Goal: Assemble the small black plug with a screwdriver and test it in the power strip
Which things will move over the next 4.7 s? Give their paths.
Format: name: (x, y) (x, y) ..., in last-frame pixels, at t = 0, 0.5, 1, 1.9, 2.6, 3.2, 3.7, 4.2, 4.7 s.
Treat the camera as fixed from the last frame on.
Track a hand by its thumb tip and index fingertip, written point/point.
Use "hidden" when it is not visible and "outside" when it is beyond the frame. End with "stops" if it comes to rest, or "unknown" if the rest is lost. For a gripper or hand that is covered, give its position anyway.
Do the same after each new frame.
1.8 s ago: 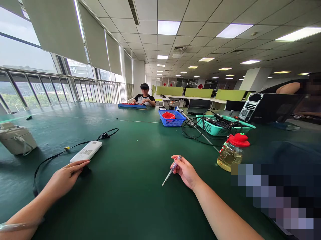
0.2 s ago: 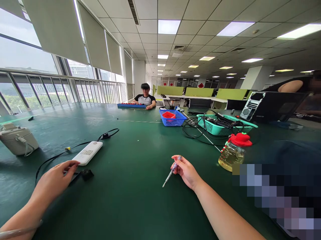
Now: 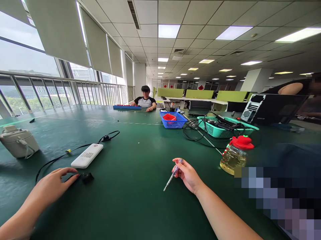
flat black plug cover: (75, 179) (73, 179) (74, 168) (79, 169) hidden hidden hidden hidden hidden
left hand: (77, 174)/(76, 173) (77, 178)/(80, 174) (78, 169)/(83, 159) (88, 169)/(83, 156) (94, 175)/(94, 164) (97, 176)/(96, 169) (98, 178)/(97, 170) (96, 177)/(94, 172) (97, 178)/(95, 172)

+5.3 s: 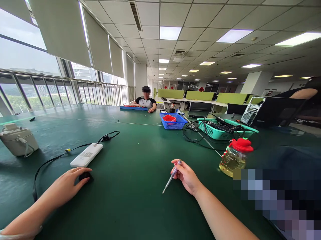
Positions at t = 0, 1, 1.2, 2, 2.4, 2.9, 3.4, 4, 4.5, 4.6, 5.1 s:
clear-handled tester screwdriver: (172, 176) (175, 167) (173, 169) (155, 191) (158, 192) (156, 194) (158, 193) (162, 189) (161, 194) (161, 193) (160, 196)
small black plug: (85, 177) (154, 173) stops
left hand: (90, 177)/(92, 169) (158, 181)/(158, 169) (156, 178)/(158, 169) (156, 178)/(159, 170) (156, 178)/(159, 170) (157, 178)/(160, 169) (156, 177)/(160, 170) (156, 177)/(160, 166) (156, 177)/(160, 168) stops
right hand: (175, 162)/(173, 163) (180, 160)/(180, 160) (178, 161)/(178, 161) (145, 219)/(150, 214) (144, 217)/(159, 216) (151, 210)/(156, 216) (154, 205)/(157, 210) (159, 187)/(157, 187) (156, 196)/(161, 201) (156, 194)/(161, 200) (156, 202)/(160, 203)

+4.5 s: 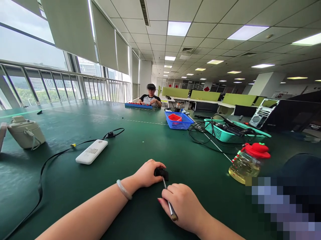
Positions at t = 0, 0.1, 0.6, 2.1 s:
right hand: (162, 198)/(167, 205) (163, 197)/(168, 204) (162, 204)/(166, 206) (162, 206)/(166, 207)

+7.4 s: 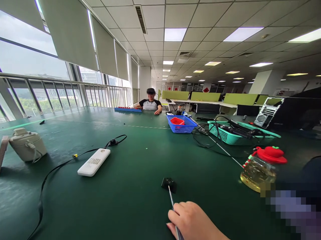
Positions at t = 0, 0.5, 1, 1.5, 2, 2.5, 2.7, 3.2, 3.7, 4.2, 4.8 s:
clear-handled tester screwdriver: (174, 210) (174, 211) (173, 211) (173, 213) (174, 214) (176, 213) (175, 213) (181, 206) (186, 187) (186, 188) (188, 180)

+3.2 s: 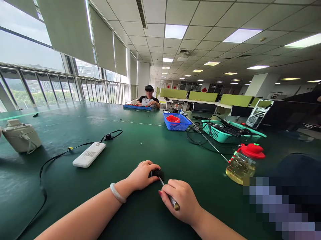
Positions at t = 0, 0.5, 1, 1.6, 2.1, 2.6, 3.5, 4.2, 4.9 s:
clear-handled tester screwdriver: (168, 193) (174, 178) (174, 178) (177, 172) (177, 177) (175, 178) (178, 183) (176, 173) (165, 183)
left hand: (157, 179)/(160, 169) (158, 179)/(160, 169) (157, 179)/(159, 167) (157, 180)/(160, 167) (158, 182)/(161, 170) (158, 182)/(161, 170) (158, 184)/(162, 171) (159, 185)/(162, 169) (160, 187)/(163, 171)
right hand: (163, 190)/(166, 199) (175, 168)/(172, 181) (173, 174)/(171, 184) (172, 168)/(172, 174) (176, 169)/(174, 181) (170, 172)/(170, 182) (174, 177)/(176, 189) (174, 170)/(178, 163) (169, 186)/(163, 181)

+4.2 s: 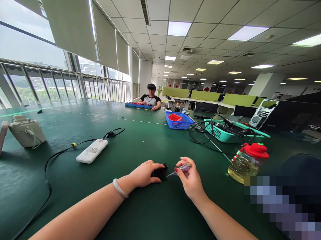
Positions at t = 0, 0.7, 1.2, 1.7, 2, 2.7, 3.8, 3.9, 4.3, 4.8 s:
clear-handled tester screwdriver: (179, 171) (168, 180) (166, 179) (173, 174) (173, 172) (185, 162) (182, 173) stops
small black plug: (160, 172) (160, 172) (161, 172) (160, 172) (160, 171) (161, 172) (159, 177) (157, 178) (106, 174) (86, 169)
left hand: (161, 182)/(164, 167) (162, 184)/(165, 169) (162, 182)/(165, 169) (161, 181)/(165, 170) (160, 180)/(165, 170) (153, 167)/(156, 166) (160, 181)/(164, 178) (156, 183)/(161, 180) (104, 180)/(113, 175) (93, 167)/(94, 165)
right hand: (177, 167)/(180, 160) (171, 183)/(166, 177) (168, 182)/(163, 178) (177, 176)/(172, 169) (175, 173)/(172, 168) (191, 159)/(192, 159) (186, 159)/(187, 158) stops

